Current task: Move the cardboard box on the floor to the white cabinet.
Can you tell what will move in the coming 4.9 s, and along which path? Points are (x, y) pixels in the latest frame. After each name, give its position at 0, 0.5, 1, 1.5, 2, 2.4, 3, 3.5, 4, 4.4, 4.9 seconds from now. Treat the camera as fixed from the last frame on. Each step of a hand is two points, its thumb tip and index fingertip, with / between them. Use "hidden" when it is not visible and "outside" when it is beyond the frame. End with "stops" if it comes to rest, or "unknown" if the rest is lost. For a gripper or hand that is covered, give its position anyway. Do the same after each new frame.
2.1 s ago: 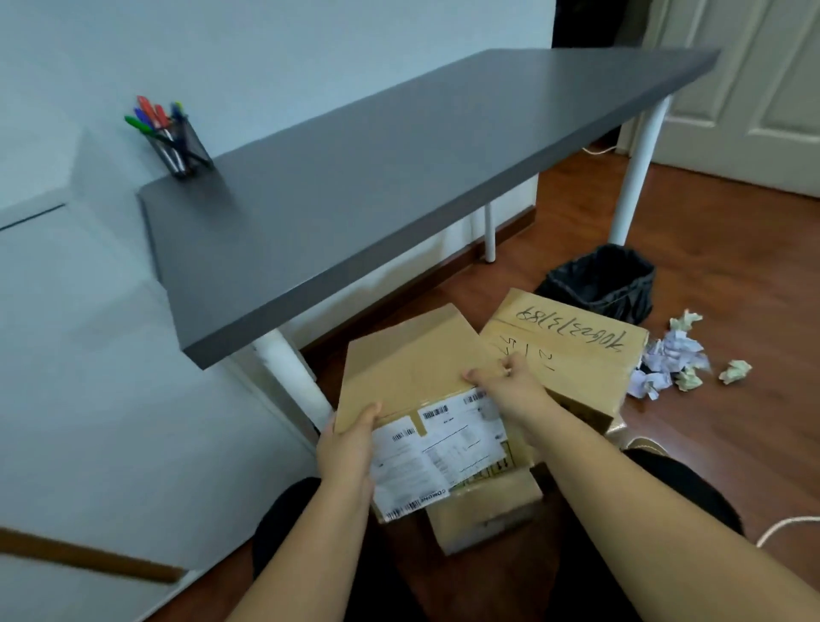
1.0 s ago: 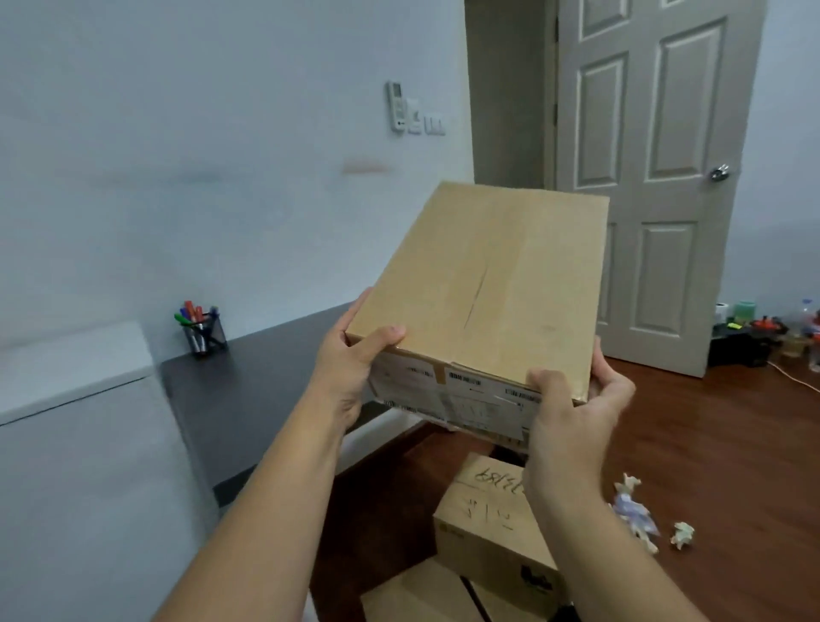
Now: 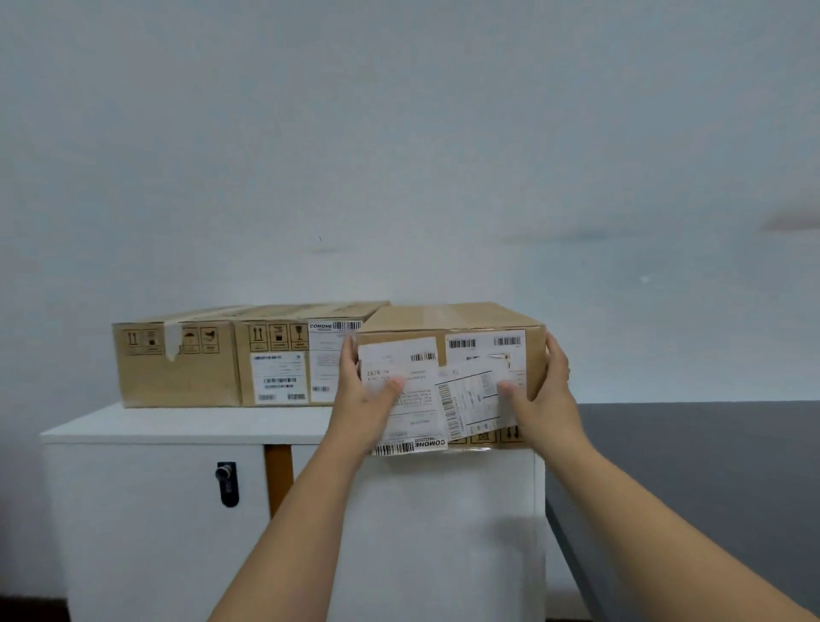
cardboard box with overlapping white labels: (448, 378) (435, 351) stops
cardboard box with handwritten numbers: outside outside outside outside outside outside outside outside hidden outside (305, 293)
left hand: (401, 380)/(351, 332) (416, 407)/(382, 364) (528, 408)/(502, 360) outside outside outside outside outside outside outside/(757, 316) (253, 311)/(163, 239)
right hand: (504, 380)/(543, 329) (483, 393)/(485, 341) (570, 406)/(578, 379) outside outside outside outside outside unknown

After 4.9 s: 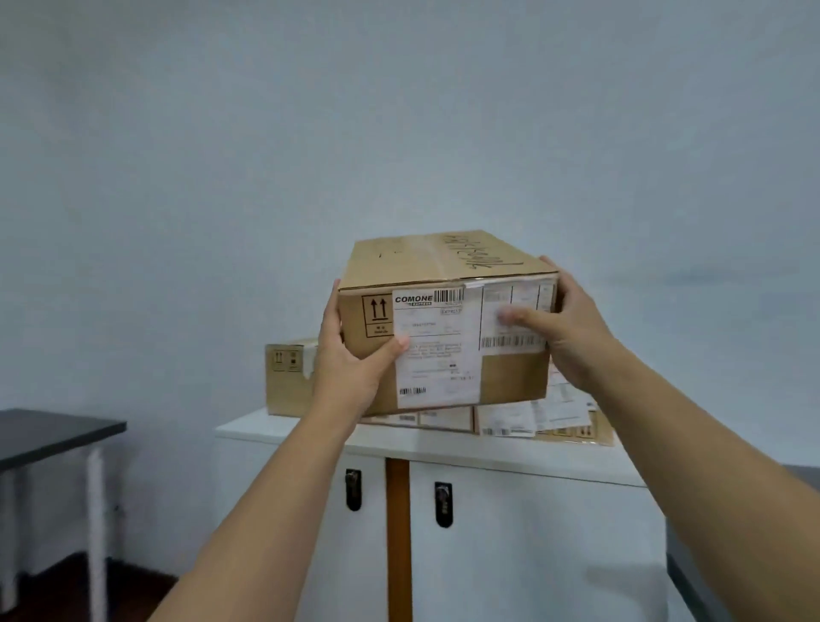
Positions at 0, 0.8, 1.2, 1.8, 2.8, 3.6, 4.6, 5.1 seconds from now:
cardboard box with handwritten numbers: (446, 327) (321, 302) (312, 305) (306, 308) (322, 302) stops
left hand: (408, 340)/(346, 283) (299, 335)/(283, 308) (296, 350)/(282, 326) (295, 358)/(284, 330) (544, 423)/(547, 390) outside outside outside
right hand: (497, 317)/(533, 263) (360, 323)/(381, 281) (341, 329)/(361, 286) (346, 336)/(350, 303) (606, 482)/(596, 444) outside outside outside

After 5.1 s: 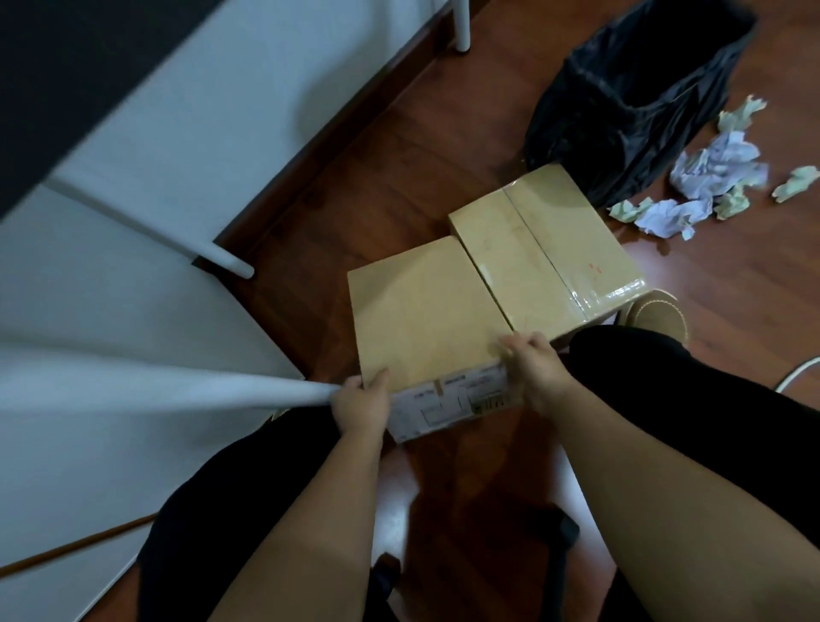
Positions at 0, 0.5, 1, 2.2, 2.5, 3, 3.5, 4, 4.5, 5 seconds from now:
cardboard box with barcode labels: (429, 336) (429, 371) hidden hidden hidden hidden hidden hidden hidden hidden
left hand: (386, 362)/(380, 379) (355, 325)/(309, 333) unknown
right hand: (495, 334)/(506, 342) (551, 264)/(573, 242) unknown

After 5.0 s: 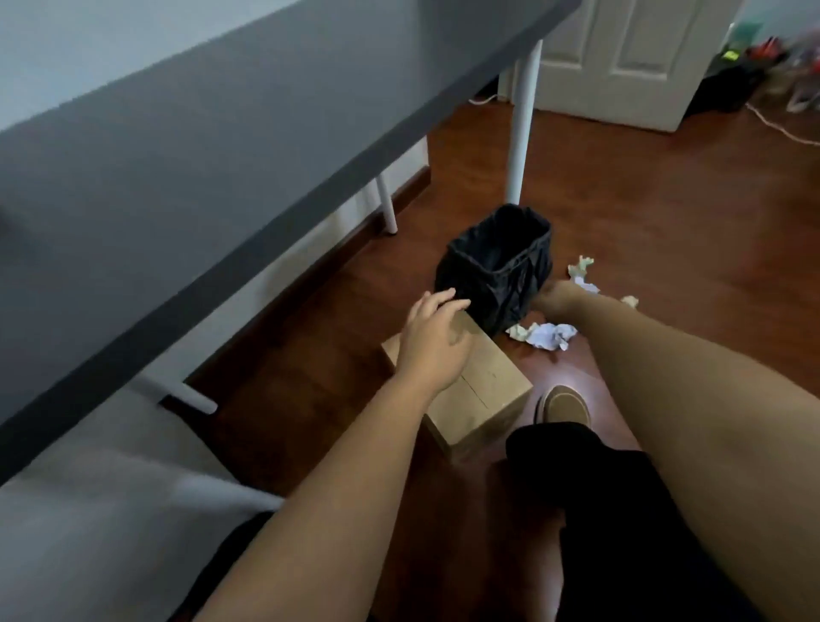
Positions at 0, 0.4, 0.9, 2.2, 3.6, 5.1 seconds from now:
plain cardboard box with clear tape: (468, 385) (468, 385) (450, 377) (665, 149) hidden hidden
left hand: (462, 328)/(468, 301) (467, 435)/(452, 422) (443, 422)/(433, 441) (533, 246)/(475, 191) unknown
right hand: (527, 306)/(536, 307) (522, 392)/(538, 387) (499, 395)/(511, 401) (730, 304)/(753, 303) unknown

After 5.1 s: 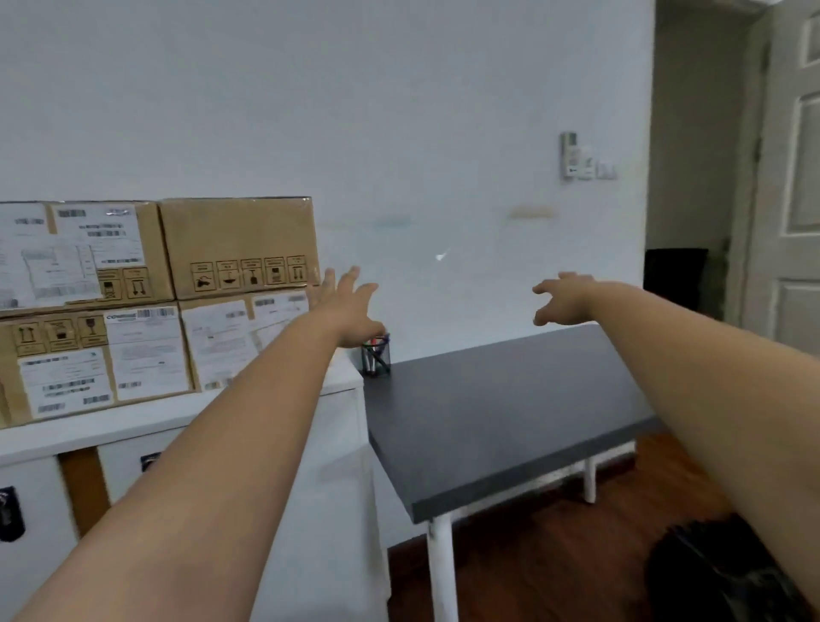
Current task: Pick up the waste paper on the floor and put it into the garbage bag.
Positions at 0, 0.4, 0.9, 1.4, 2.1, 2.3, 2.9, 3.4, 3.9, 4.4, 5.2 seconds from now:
left hand: (384, 325)/(373, 278) (600, 363)/(590, 311) (797, 504)/(775, 423) outside/(778, 608) outside outside outside outside outside outside outside
right hand: (536, 321)/(536, 285) outside outside outside outside outside outside outside outside outside outside

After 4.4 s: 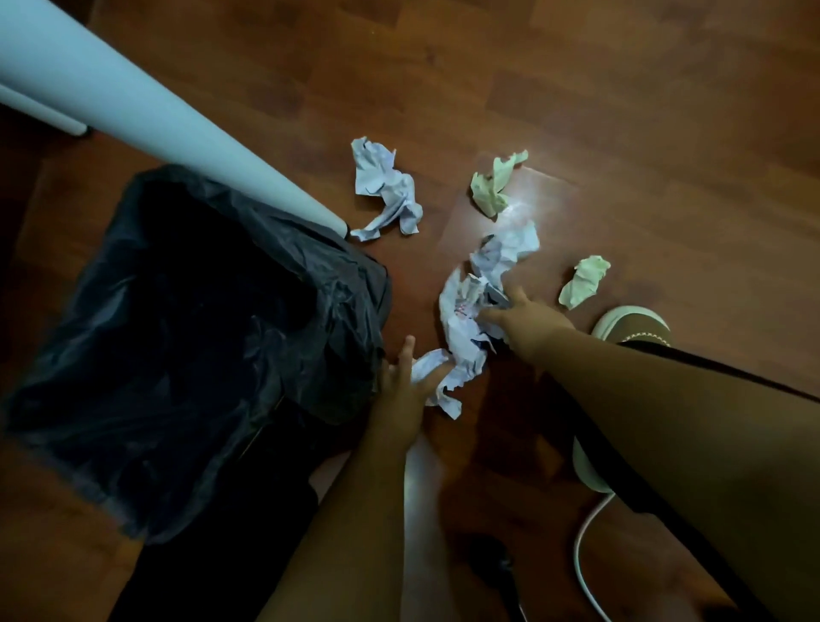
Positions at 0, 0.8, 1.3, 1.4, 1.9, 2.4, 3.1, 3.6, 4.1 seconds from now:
large wad of crumpled white and yellow paper: (484, 289) (612, 160) (59, 357) (118, 324) (190, 293) (191, 304) stops
small wad of crumpled white and yellow paper: (438, 380) (484, 395) (70, 558) (103, 508) (173, 420) (173, 420) hidden hidden hidden
crumpled white paper: (386, 190) (386, 190) (386, 190) (386, 190) (386, 190) (386, 190) (383, 179) (385, 209) (446, 233)
twisted pale yellow paper scrap: (495, 185) (495, 185) (495, 185) (495, 185) (495, 185) (495, 185) (495, 185) (476, 188) (547, 243)
left hand: (416, 403)/(449, 359) (424, 456)/(450, 430) (57, 486)/(69, 493) (72, 436)/(101, 414) outside (374, 264)/(395, 226) (443, 213)/(441, 184) (428, 251)/(420, 214) (457, 239)/(447, 223)
right hand: (513, 331)/(479, 316) (587, 260)/(575, 232) (117, 525)/(47, 514) (138, 464)/(113, 424) (177, 404)/(214, 338) (566, 264)/(559, 246) (573, 296)/(568, 264) (478, 196)/(479, 169) (545, 245)/(548, 237)

